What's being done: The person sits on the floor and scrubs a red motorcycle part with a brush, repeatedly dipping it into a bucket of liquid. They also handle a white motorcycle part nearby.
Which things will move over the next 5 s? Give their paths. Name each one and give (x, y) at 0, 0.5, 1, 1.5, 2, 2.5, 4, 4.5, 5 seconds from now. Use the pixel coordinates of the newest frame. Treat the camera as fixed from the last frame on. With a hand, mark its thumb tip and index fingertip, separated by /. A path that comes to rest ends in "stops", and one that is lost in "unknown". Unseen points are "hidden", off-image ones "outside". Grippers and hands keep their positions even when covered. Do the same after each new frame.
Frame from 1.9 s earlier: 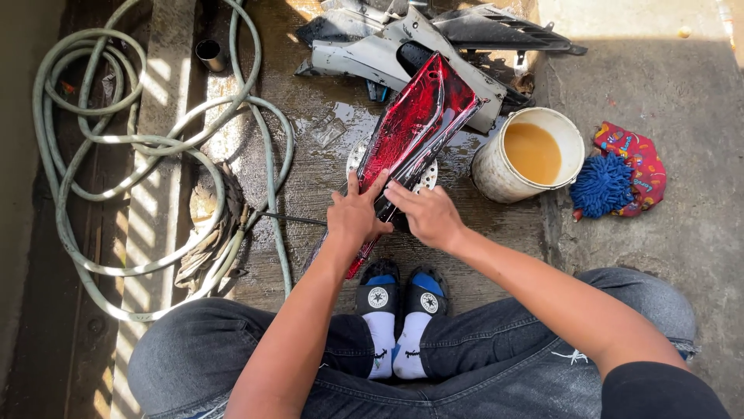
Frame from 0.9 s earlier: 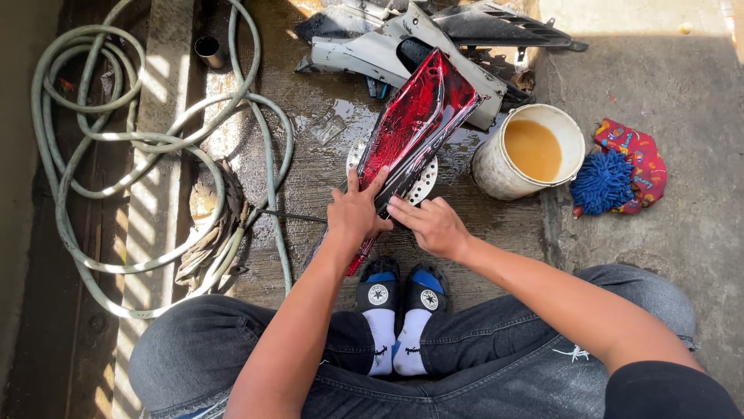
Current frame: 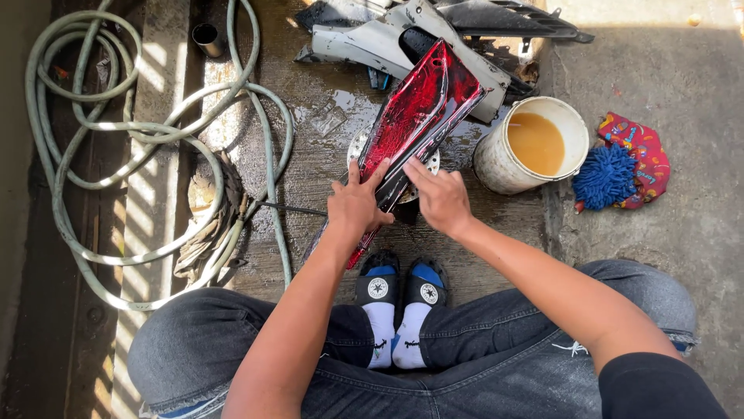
right hand: (424, 182)/(403, 167) (407, 189)/(382, 182) (439, 151)/(415, 142) (415, 179)/(390, 171) (423, 174)/(395, 163) (434, 164)/(408, 153) (428, 184)/(409, 174) (434, 177)/(417, 161) (405, 205)/(381, 196)

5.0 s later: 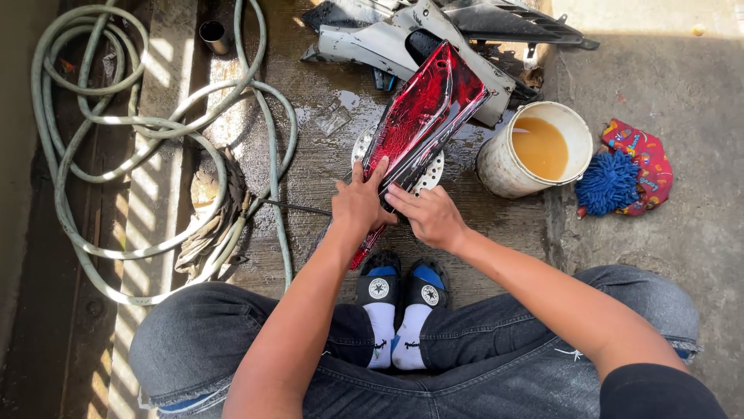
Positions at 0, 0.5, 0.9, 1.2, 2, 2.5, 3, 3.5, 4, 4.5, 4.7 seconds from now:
right hand: (408, 206)/(385, 197) (426, 173)/(401, 160) (428, 175)/(402, 161) (436, 163)/(410, 151) (440, 160)/(416, 146) (421, 192)/(392, 181) (427, 181)/(400, 169) (434, 176)/(409, 164) (419, 211)/(391, 202) (440, 175)/(423, 163) (427, 198)/(402, 191)

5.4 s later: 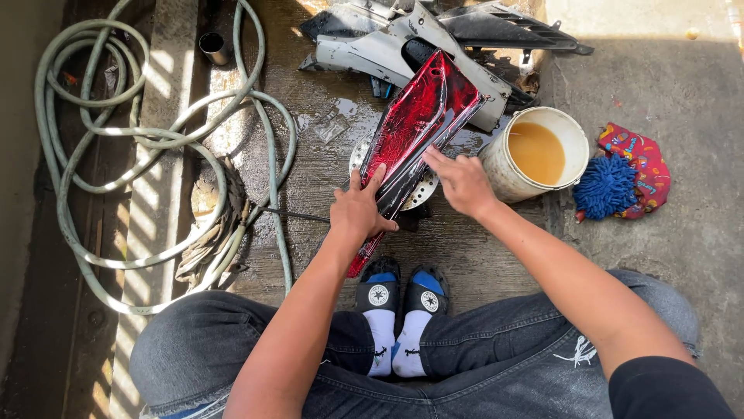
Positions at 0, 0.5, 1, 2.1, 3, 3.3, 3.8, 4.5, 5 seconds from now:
right hand: (441, 168)/(422, 157) (445, 153)/(425, 137) (422, 182)/(398, 170) (426, 183)/(401, 171) (415, 206)/(386, 194) (414, 213)/(385, 200) (434, 191)/(408, 180) (429, 185)/(404, 176) (430, 174)/(408, 164)

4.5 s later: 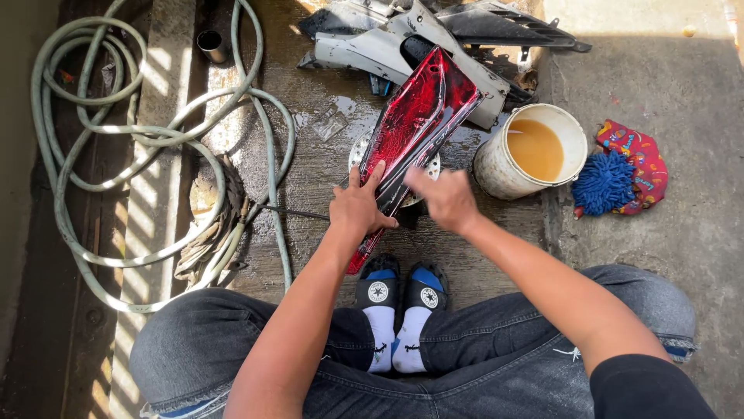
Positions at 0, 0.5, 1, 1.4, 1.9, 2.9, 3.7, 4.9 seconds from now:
right hand: (428, 182)/(403, 173) (429, 172)/(406, 161) (412, 199)/(385, 194) (427, 176)/(401, 171) (449, 150)/(432, 134) (420, 196)/(396, 188) (424, 178)/(397, 164) (415, 208)/(392, 196)

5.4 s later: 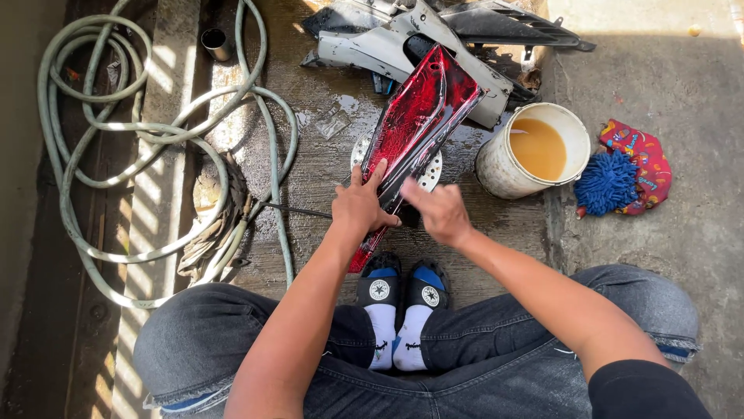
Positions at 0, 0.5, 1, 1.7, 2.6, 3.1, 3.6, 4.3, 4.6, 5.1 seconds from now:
left hand: (398, 223)/(381, 161) (397, 222)/(381, 161) (395, 222)/(381, 161) (401, 220)/(382, 162) (406, 217)/(376, 165) (400, 215)/(379, 165) (389, 210)/(381, 165) (405, 215)/(383, 164) stops
right hand: (421, 198)/(398, 186) (423, 182)/(402, 169) (411, 196)/(383, 190) (453, 151)/(438, 137) (547, 118)/(542, 122) (537, 119)/(523, 121) (395, 196)/(380, 187) (546, 85)/(533, 96) (555, 140)/(553, 144) (451, 111)/(438, 120)

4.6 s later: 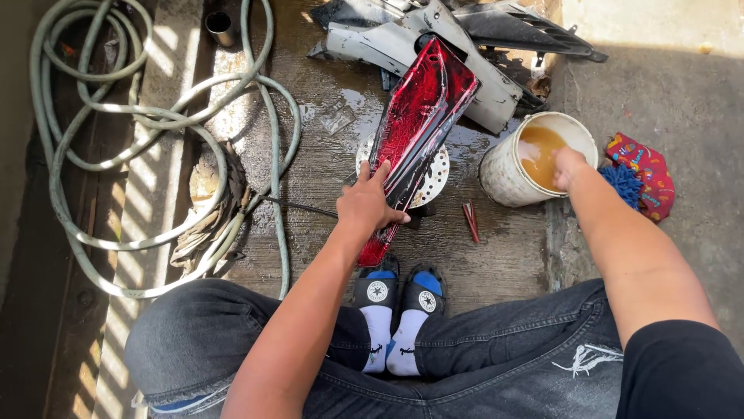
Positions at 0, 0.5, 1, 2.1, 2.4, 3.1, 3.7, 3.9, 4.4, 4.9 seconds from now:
glossy red motorcycle panel: (414, 134) (412, 135) (412, 138) (413, 145) (419, 147) (412, 144) (425, 136) (426, 136) (428, 120) (425, 133)
small folded red sandpaper: (471, 221) (471, 221) (471, 221) (477, 206) (488, 176) (426, 195) (424, 188) (422, 189) hidden hidden
left hand: (405, 220)/(385, 165) (404, 219)/(385, 163) (405, 223)/(384, 166) (409, 223)/(378, 173) (396, 250)/(366, 193) (393, 255)/(374, 195) (403, 244)/(385, 184) (402, 243)/(367, 186) (401, 241)/(364, 186) (403, 247)/(386, 194)
right hand: (555, 149)/(553, 153) (457, 116)/(444, 124) (438, 130)/(433, 114) (480, 208)/(486, 212) (477, 174)/(484, 160) (434, 195)/(426, 185) (435, 189)/(425, 181) (438, 196)/(417, 180) (432, 198)/(409, 175) (438, 190)/(413, 171)

